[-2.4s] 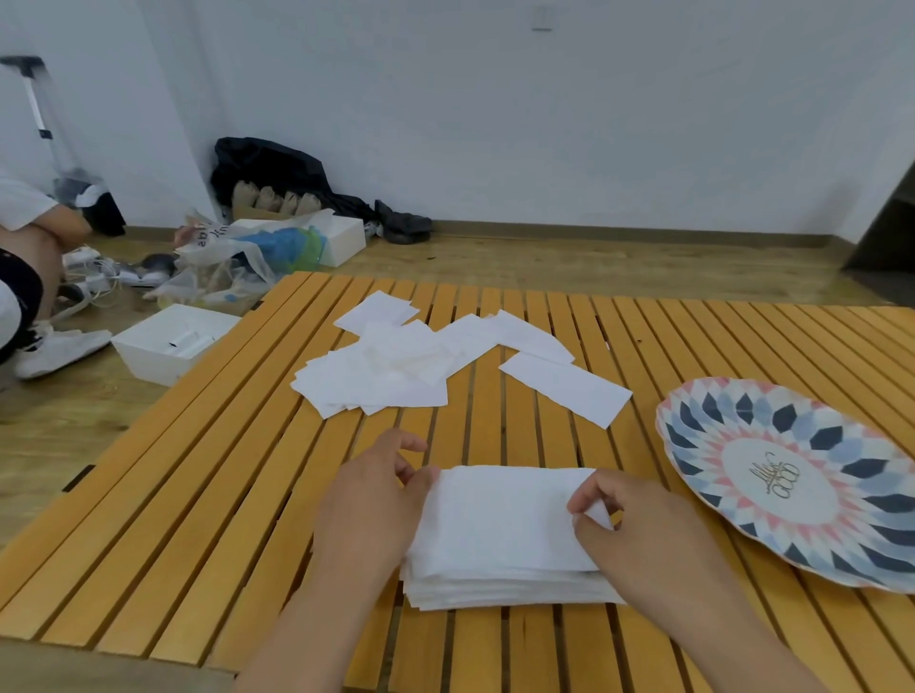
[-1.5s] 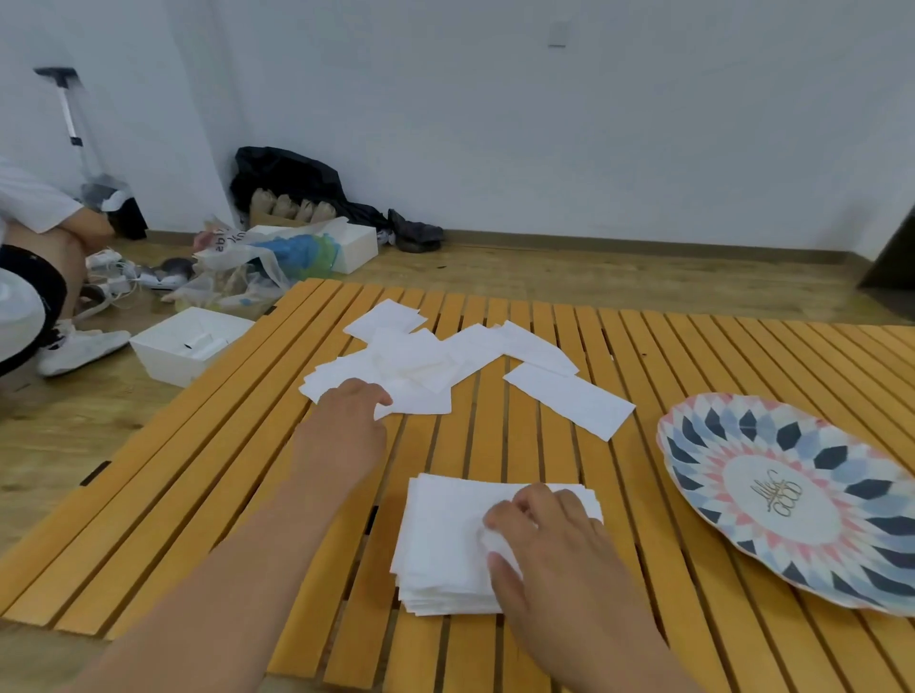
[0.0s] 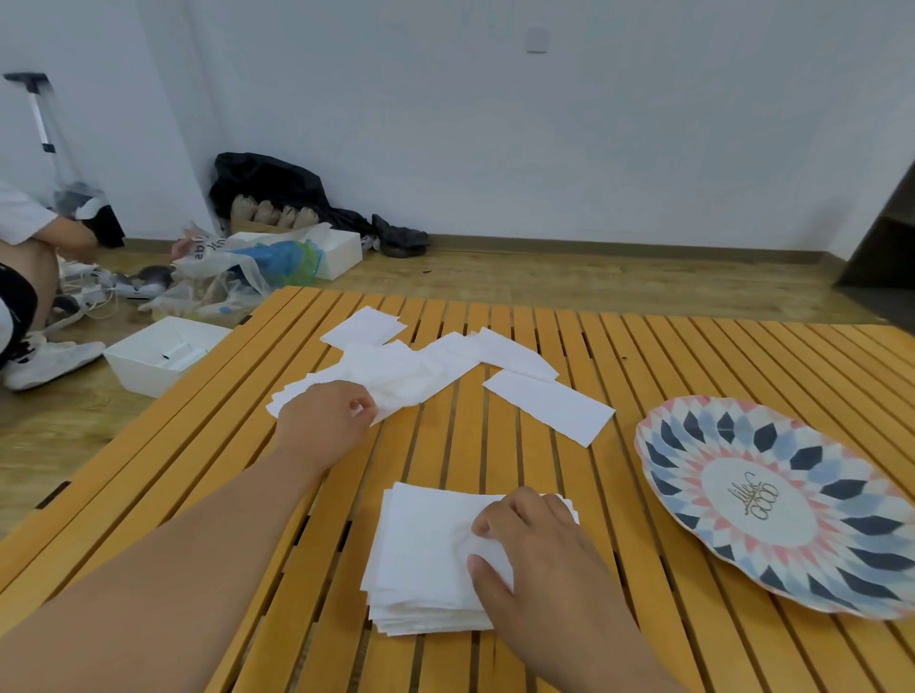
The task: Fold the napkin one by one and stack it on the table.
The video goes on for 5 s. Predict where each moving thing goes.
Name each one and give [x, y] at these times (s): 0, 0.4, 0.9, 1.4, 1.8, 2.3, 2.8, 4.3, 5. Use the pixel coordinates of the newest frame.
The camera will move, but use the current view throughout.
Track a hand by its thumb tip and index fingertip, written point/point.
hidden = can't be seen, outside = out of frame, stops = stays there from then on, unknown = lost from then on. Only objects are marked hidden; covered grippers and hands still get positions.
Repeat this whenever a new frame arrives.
white paper napkin: [343, 389] [356, 353] [349, 392] [381, 395] [426, 463] [488, 531] [477, 543] [483, 427] [478, 542]
left hand: [370, 399]/[372, 403] [327, 339]/[325, 338] [309, 374]/[356, 343] [352, 357]/[344, 359] [393, 455]/[383, 478] [410, 511]/[401, 506] [385, 499]/[374, 470] [415, 459]/[413, 443] [408, 495]/[379, 427]
right hand: [464, 537]/[457, 505] [466, 537]/[459, 506] [467, 534]/[461, 502] [477, 516]/[468, 491] [487, 472]/[455, 484] [548, 500]/[557, 482] [537, 517]/[558, 482] [552, 456]/[526, 443] [540, 537]/[561, 565]

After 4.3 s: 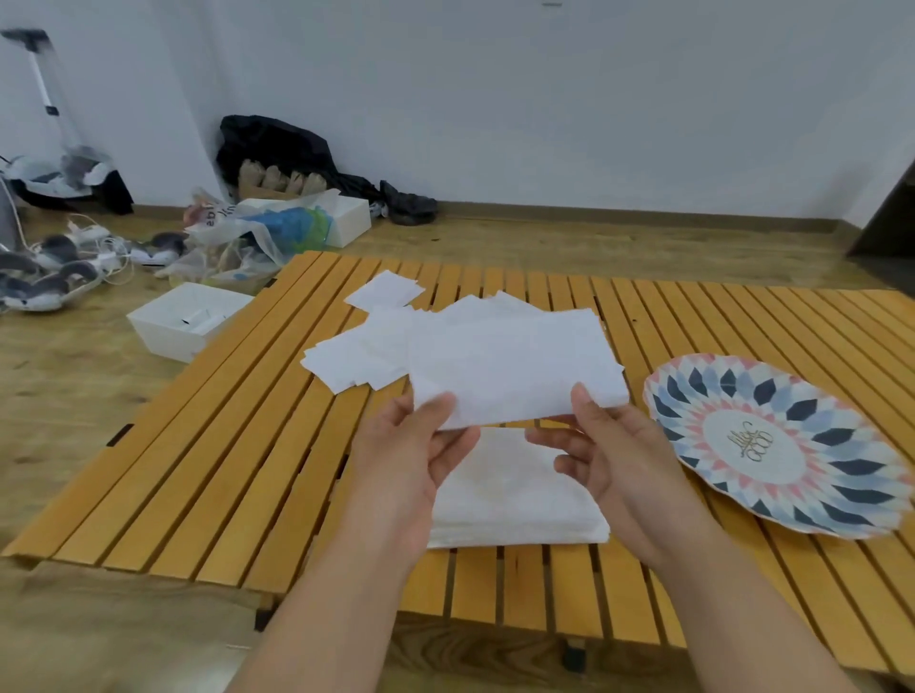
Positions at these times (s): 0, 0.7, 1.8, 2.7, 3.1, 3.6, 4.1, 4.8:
white paper napkin: [515, 366] [504, 471] [527, 467] hidden hidden hidden hidden hidden
white paper napkin: [565, 360] [565, 360] [537, 343] [497, 458] [500, 465] stops
white paper napkin: [515, 303] [515, 303] [515, 303] [515, 303] [515, 303] [517, 316] [537, 343] [497, 437]
left hand: [452, 396]/[449, 383] [442, 430]/[415, 373] [489, 452]/[498, 428] [440, 453]/[455, 438] [463, 473]/[465, 479] [465, 463]/[463, 477] [462, 397]/[449, 365] [446, 363]/[471, 379]
right hand: [574, 391]/[549, 384] [558, 469]/[575, 494] [573, 355]/[577, 361] [554, 466]/[544, 465] [561, 427]/[543, 423] [536, 358]/[537, 359] [567, 303]/[571, 295] [536, 403]/[536, 388]

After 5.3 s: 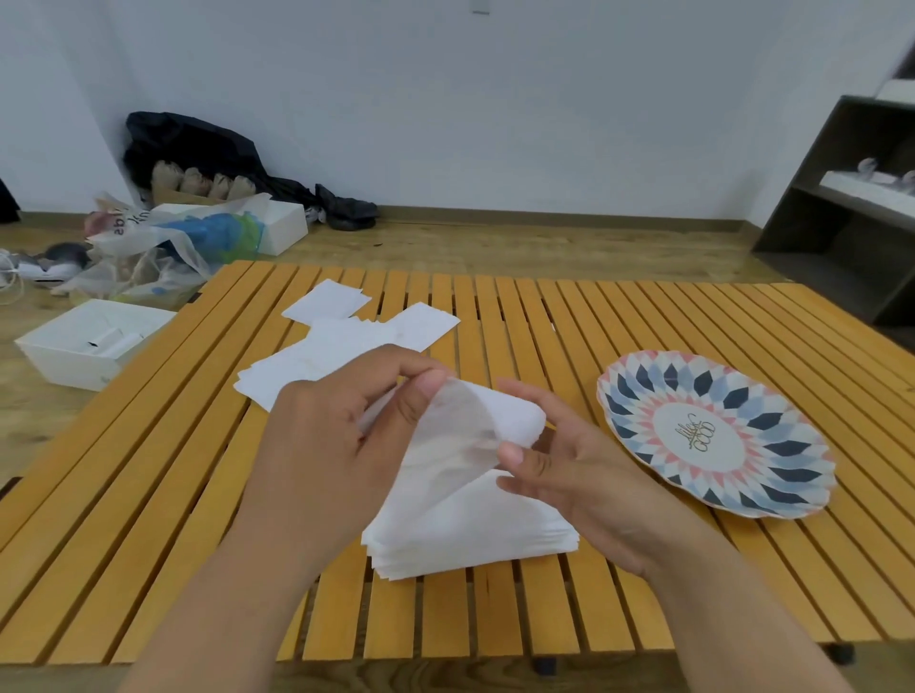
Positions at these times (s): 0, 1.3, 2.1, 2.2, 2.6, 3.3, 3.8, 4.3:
white paper napkin: [450, 440] [456, 450] [488, 437] [485, 432] [467, 435] [457, 430] [459, 439] [469, 465]
left hand: [434, 370]/[450, 379] [388, 397]/[419, 392] [443, 419]/[483, 422] [441, 400]/[468, 428] [387, 365]/[437, 358] [426, 433]/[370, 289] [407, 411]/[414, 397] [409, 413]/[419, 423]
right hand: [493, 464]/[490, 383] [531, 422]/[502, 420] [571, 396]/[529, 384] [575, 389]/[533, 373] [577, 371]/[521, 364] [525, 417]/[555, 333] [528, 410]/[525, 405] [531, 399]/[525, 410]

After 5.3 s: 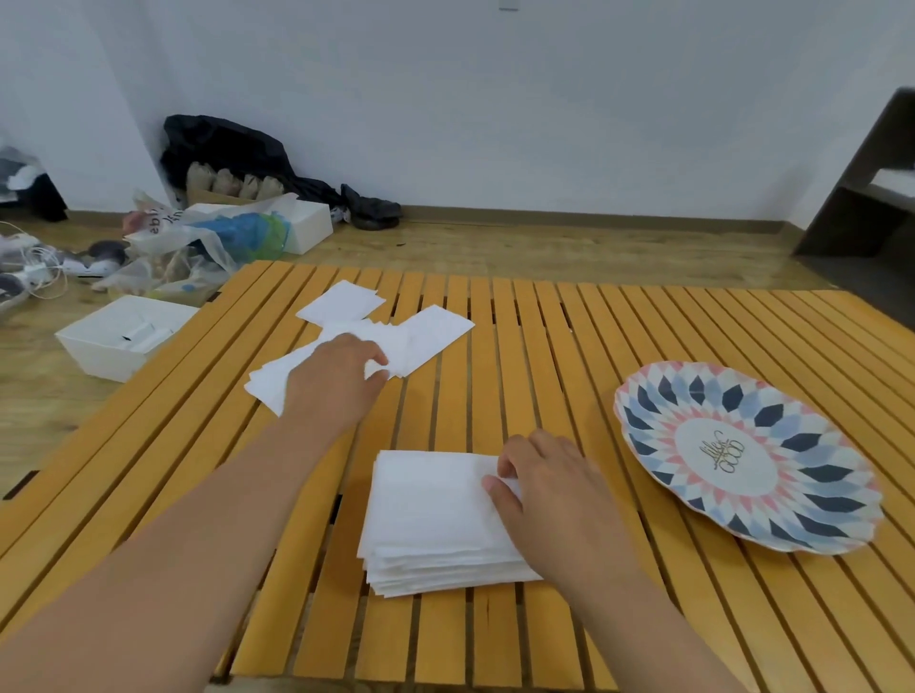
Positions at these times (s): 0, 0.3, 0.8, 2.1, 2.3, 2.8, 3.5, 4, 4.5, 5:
white paper napkin: [369, 340] [357, 341] [364, 317] [463, 484] [462, 488] [451, 488] [451, 488] hidden hidden hidden
white paper napkin: hidden hidden hidden [347, 369] [347, 369] [353, 361] [362, 325] [449, 477] [474, 490] [475, 490]
left hand: [382, 369]/[384, 362] [387, 364]/[386, 349] [348, 298]/[341, 303] [411, 435]/[409, 468] [408, 439]/[405, 455] [346, 385]/[351, 367] [332, 302]/[334, 306] [375, 393]/[398, 374] [440, 449]/[447, 459] [438, 463]/[453, 435]
right hand: [487, 462]/[491, 454] [420, 515]/[452, 467] [429, 491]/[452, 457] [507, 445]/[506, 453] [507, 456]/[518, 421] [465, 484]/[457, 472] [470, 462]/[468, 449] [480, 446]/[460, 425] [479, 455]/[481, 413] [519, 444]/[507, 464]

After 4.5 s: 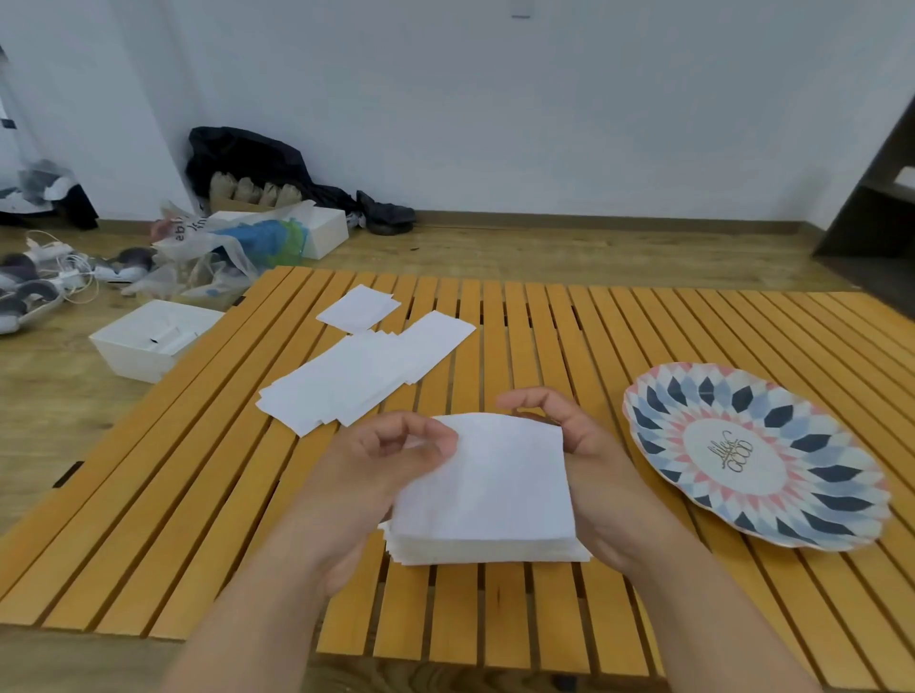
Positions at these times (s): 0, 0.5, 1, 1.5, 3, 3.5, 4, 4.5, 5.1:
white paper napkin: [360, 377] [360, 377] [360, 377] [365, 367] [488, 447] [483, 477] [469, 479] [469, 479] hidden
white paper napkin: hidden hidden hidden hidden [350, 377] [350, 377] [351, 378] [365, 370] [482, 453]
left hand: [454, 441]/[461, 451] [453, 456]/[467, 430] [418, 450]/[438, 430] [365, 392]/[355, 384] [421, 405]/[439, 420] [387, 415]/[386, 409] [354, 423]/[349, 411] [314, 354]/[312, 353] [397, 407]/[415, 411]
right hand: [491, 447]/[492, 408] [530, 439]/[518, 458] [513, 466]/[512, 455] [504, 448]/[505, 424] [544, 386]/[497, 423] [517, 468]/[550, 502] [494, 480]/[475, 454] [493, 470]/[475, 437] [524, 439]/[521, 430]

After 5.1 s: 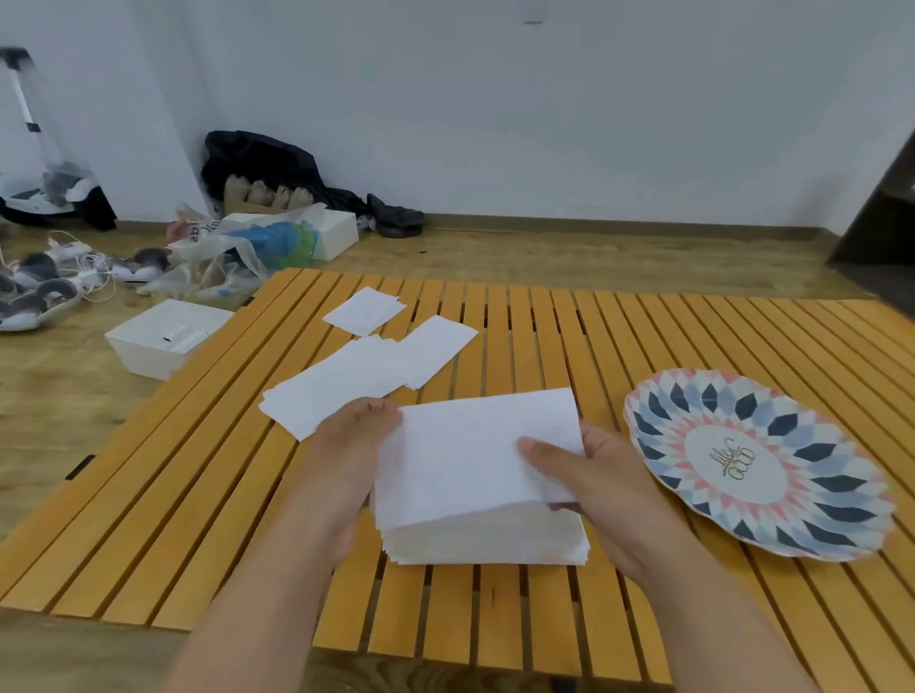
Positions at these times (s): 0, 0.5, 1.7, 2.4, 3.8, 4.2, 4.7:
white paper napkin: [478, 456] [473, 480] [473, 480] hidden hidden hidden hidden
white paper napkin: [346, 376] [346, 376] [490, 445] [473, 485] [473, 485] hidden hidden
white paper napkin: hidden hidden [328, 380] [328, 380] [407, 392] [477, 473] [480, 485]
left hand: [396, 408]/[414, 413] [393, 413]/[383, 392] [426, 399]/[431, 413] [408, 413]/[390, 377] [383, 329]/[396, 338] [419, 415]/[423, 410] [418, 434]/[413, 412]
right hand: [521, 443]/[518, 434] [521, 462]/[542, 417] [529, 434]/[525, 434] [521, 454]/[534, 413] [526, 401]/[525, 385] [535, 456]/[530, 438] [532, 469]/[558, 453]

